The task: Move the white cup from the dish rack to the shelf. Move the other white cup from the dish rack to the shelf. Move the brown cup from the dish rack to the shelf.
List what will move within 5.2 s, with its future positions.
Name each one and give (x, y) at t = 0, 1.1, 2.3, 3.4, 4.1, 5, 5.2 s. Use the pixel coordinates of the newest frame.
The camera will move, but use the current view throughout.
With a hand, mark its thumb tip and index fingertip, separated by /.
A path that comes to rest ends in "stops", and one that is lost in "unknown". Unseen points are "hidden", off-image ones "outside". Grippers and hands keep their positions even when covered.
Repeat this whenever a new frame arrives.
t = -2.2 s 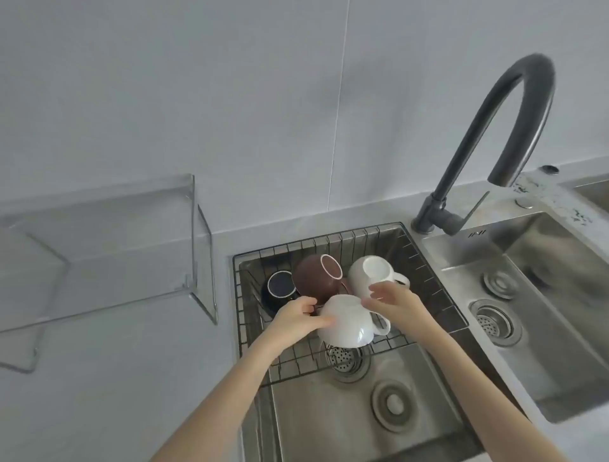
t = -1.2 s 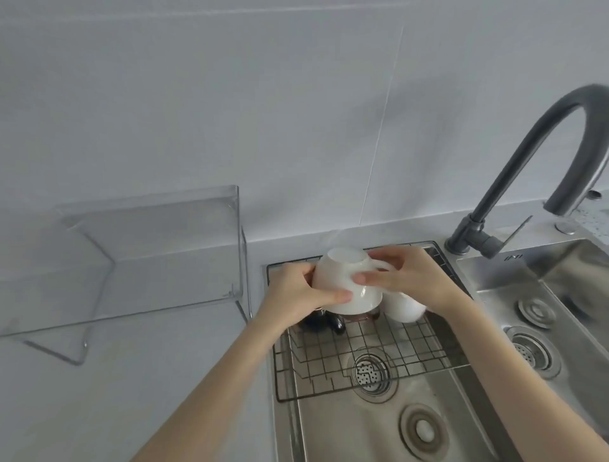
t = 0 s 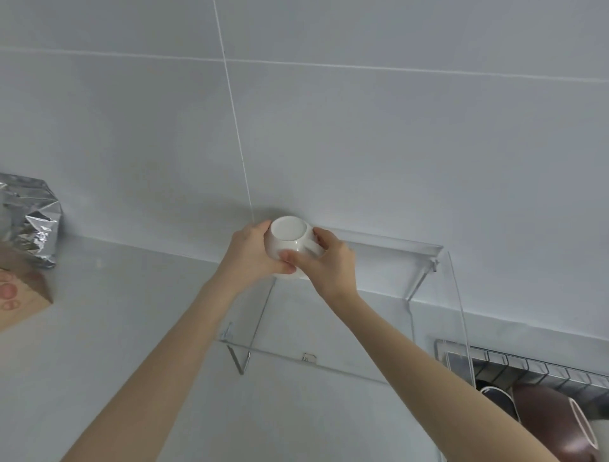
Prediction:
white cup: outside outside outside (402, 259) (399, 265) stops
brown cup: (555, 421) (570, 434) (560, 427) (560, 427) (560, 427) (551, 424) (558, 420)
left hand: (296, 270)/(286, 231) outside outside (418, 264)/(400, 245) (493, 290)/(473, 250) outside/(536, 380) outside/(541, 377)
right hand: (281, 252)/(303, 239) outside outside (413, 288)/(403, 246) (522, 304)/(519, 244) (573, 459)/(567, 422) (586, 458)/(583, 418)

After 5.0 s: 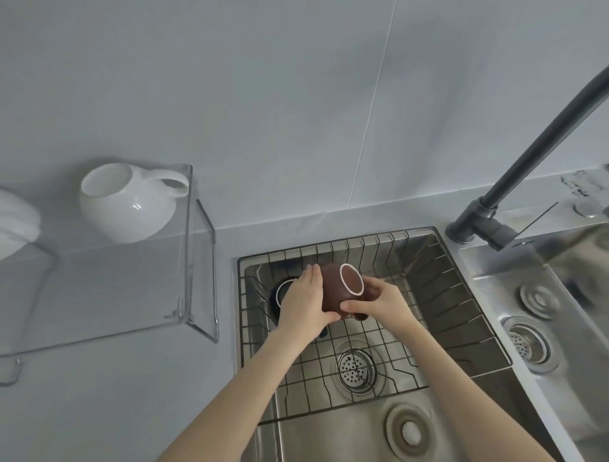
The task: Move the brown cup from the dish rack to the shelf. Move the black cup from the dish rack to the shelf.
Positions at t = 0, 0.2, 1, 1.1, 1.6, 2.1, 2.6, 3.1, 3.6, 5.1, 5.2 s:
brown cup: (341, 289) (339, 285) outside outside outside outside outside stops
black cup: (283, 297) (283, 297) (283, 297) (283, 297) (283, 297) (283, 297) (290, 306) (303, 301) (314, 262) (79, 294) (77, 293)
left hand: (342, 314)/(318, 260) (341, 312)/(315, 257) outside outside outside outside (287, 338)/(281, 293) (298, 318)/(279, 274) (306, 280)/(287, 228) (12, 264)/(24, 287) outside/(22, 288)
right hand: (341, 311)/(349, 282) (340, 308)/(347, 276) outside outside outside outside (309, 289)/(310, 272) (293, 330)/(309, 290) (295, 307)/(311, 254) (57, 396)/(106, 309) (75, 388)/(105, 308)

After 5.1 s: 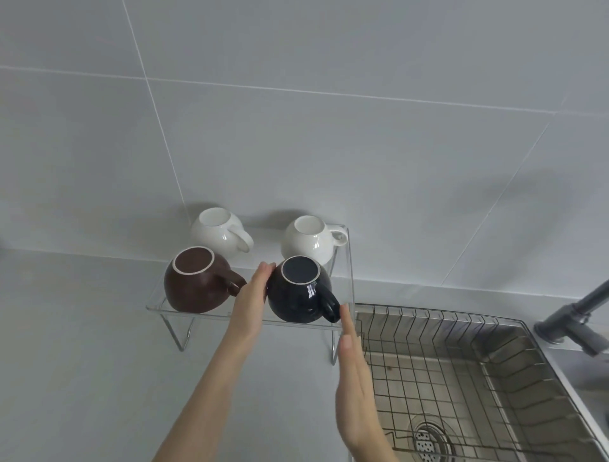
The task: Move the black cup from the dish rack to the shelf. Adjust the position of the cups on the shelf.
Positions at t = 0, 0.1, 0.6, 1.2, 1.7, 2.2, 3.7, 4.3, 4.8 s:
left hand: (273, 261)/(293, 275) (271, 262)/(288, 276) (270, 281)/(283, 271) (197, 243)/(225, 250) (145, 249)/(179, 249) (146, 261)/(176, 254) (177, 202)/(194, 216) (290, 205)/(296, 229) (282, 210)/(305, 224)
right hand: (343, 335)/(340, 300) (345, 336)/(340, 299) (369, 302)/(353, 279) (319, 312)/(313, 278) (249, 281)/(237, 270) (250, 269)/(242, 270) (257, 213)/(248, 220) (376, 216)/(351, 222) (369, 234)/(347, 234)

